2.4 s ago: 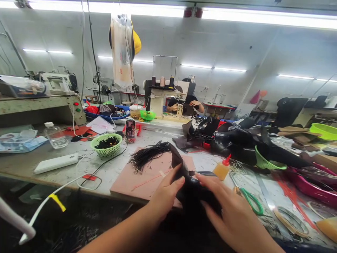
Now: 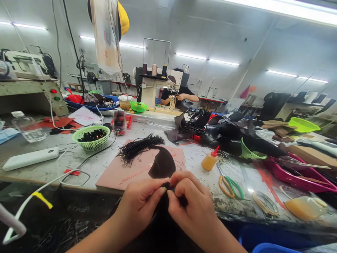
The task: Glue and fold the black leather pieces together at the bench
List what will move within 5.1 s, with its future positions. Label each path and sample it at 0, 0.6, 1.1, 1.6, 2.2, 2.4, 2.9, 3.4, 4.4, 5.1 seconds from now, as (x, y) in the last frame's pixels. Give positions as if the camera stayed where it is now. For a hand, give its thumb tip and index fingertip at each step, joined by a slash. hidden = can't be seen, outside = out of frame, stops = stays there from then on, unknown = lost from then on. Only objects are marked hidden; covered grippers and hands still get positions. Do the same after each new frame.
black leather mask piece: (162, 209) (161, 209) (159, 208) (161, 208) (160, 208) (159, 208) (159, 205) (160, 204) (161, 203) (158, 203)
left hand: (162, 189)/(173, 186) (163, 189)/(169, 177) (165, 187)/(172, 183) (163, 186)/(170, 186) (161, 185)/(166, 190) (159, 187)/(166, 192) (156, 183)/(160, 182) (160, 183)/(158, 183) (157, 173)/(151, 175) (155, 176)/(144, 182)
right hand: (174, 192)/(179, 203) (173, 190)/(179, 202) (170, 187)/(180, 200) (173, 187)/(179, 200) (170, 189)/(177, 199) (170, 192)/(177, 198) (174, 186)/(177, 194) (171, 183)/(171, 189) (171, 175)/(175, 181) (168, 178)/(170, 182)

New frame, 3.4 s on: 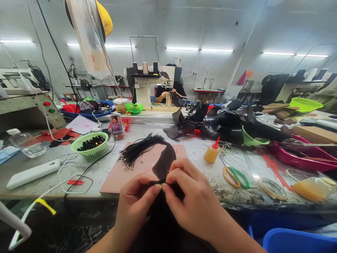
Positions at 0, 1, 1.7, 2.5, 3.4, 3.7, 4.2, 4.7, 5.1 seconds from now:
black leather mask piece: (160, 207) (161, 207) (157, 207) (154, 209) (147, 203) (147, 204) (148, 205) (152, 202) (153, 201)
left hand: (158, 186)/(156, 186) (154, 176)/(149, 179) (152, 179)/(142, 187) (155, 193)/(155, 176) (146, 183)/(153, 175) (147, 184)/(153, 175) (151, 186)/(146, 187) (151, 188)/(156, 180) (150, 187)/(157, 179)
right hand: (170, 185)/(170, 190) (169, 176)/(173, 182) (166, 180)/(168, 183) (162, 180)/(163, 185) (158, 173)/(160, 176) (160, 173)/(162, 176) (161, 176)/(165, 176) (164, 170)/(166, 176) (164, 169)/(168, 175)

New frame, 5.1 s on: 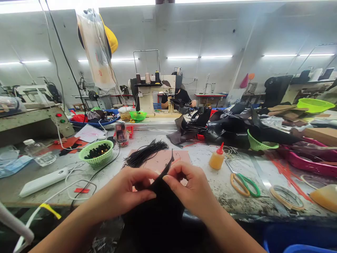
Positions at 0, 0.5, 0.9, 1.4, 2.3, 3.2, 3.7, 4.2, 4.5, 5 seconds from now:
black leather mask piece: (157, 209) (156, 212) (158, 211) (160, 213) (168, 207) (171, 212) (172, 212) (165, 209) (164, 206) (168, 194)
left hand: (154, 195)/(161, 187) (160, 185)/(163, 185) (161, 187)/(169, 180) (164, 184)/(168, 187) (164, 178)/(165, 178) (174, 183)/(172, 191) (174, 187)/(176, 193) (140, 209)/(147, 182) (154, 179)/(158, 176) (171, 203)/(158, 158)
right hand: (168, 176)/(171, 182) (165, 179)/(169, 185) (169, 178)/(173, 183) (172, 175)/(171, 168) (177, 180)/(181, 183) (174, 176)/(177, 184) (176, 175)/(182, 186) unknown

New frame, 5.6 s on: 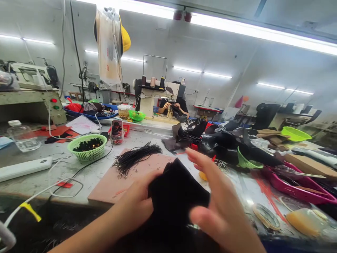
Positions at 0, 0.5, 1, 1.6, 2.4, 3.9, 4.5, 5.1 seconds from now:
black leather mask piece: (173, 204) (168, 213) (156, 224) (156, 230) (152, 233) (153, 234) (153, 234) (151, 234)
left hand: (167, 194)/(176, 179) (156, 207)/(167, 189) (156, 188)/(162, 190) (157, 189)/(164, 196) (155, 191)/(164, 191) (154, 191)/(159, 201) (155, 191)/(161, 200) (155, 188)/(159, 199)
right hand: (196, 202)/(189, 155) (188, 191)/(179, 182) (174, 198)/(170, 205) (168, 203)/(171, 215) (166, 202)/(167, 210) (166, 207)/(163, 208) (165, 205)/(163, 210) (164, 203)/(158, 210)

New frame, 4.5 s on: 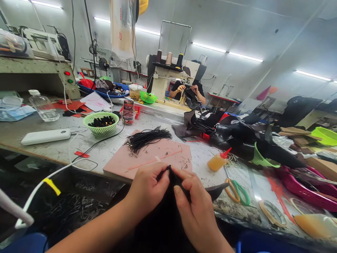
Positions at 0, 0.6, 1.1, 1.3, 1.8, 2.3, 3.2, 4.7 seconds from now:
black leather mask piece: (166, 211) (163, 210) (159, 208) (158, 208) (156, 203) (170, 199) (174, 210) (176, 214)
left hand: (168, 172)/(172, 181) (168, 169)/(171, 180) (167, 178)/(180, 168) (172, 178)/(179, 162) (182, 175)/(175, 170) (161, 197)/(162, 178) (163, 185)/(169, 173) (170, 184)/(169, 178)
right hand: (179, 187)/(177, 192) (177, 185)/(171, 190) (174, 184)/(168, 184) (181, 198)/(162, 185) (171, 217)/(174, 217) (189, 191)/(184, 194) (186, 185)/(187, 192) (189, 186)/(194, 193)

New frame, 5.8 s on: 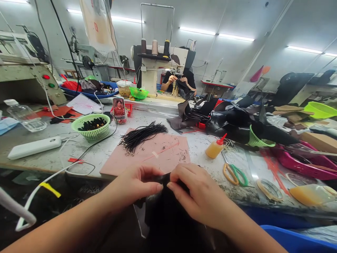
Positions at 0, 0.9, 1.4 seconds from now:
left hand: (166, 188)/(167, 181) (165, 185)/(161, 182) (169, 187)/(168, 181)
right hand: (173, 183)/(175, 189) (180, 181)/(182, 186) (178, 184)/(180, 185)

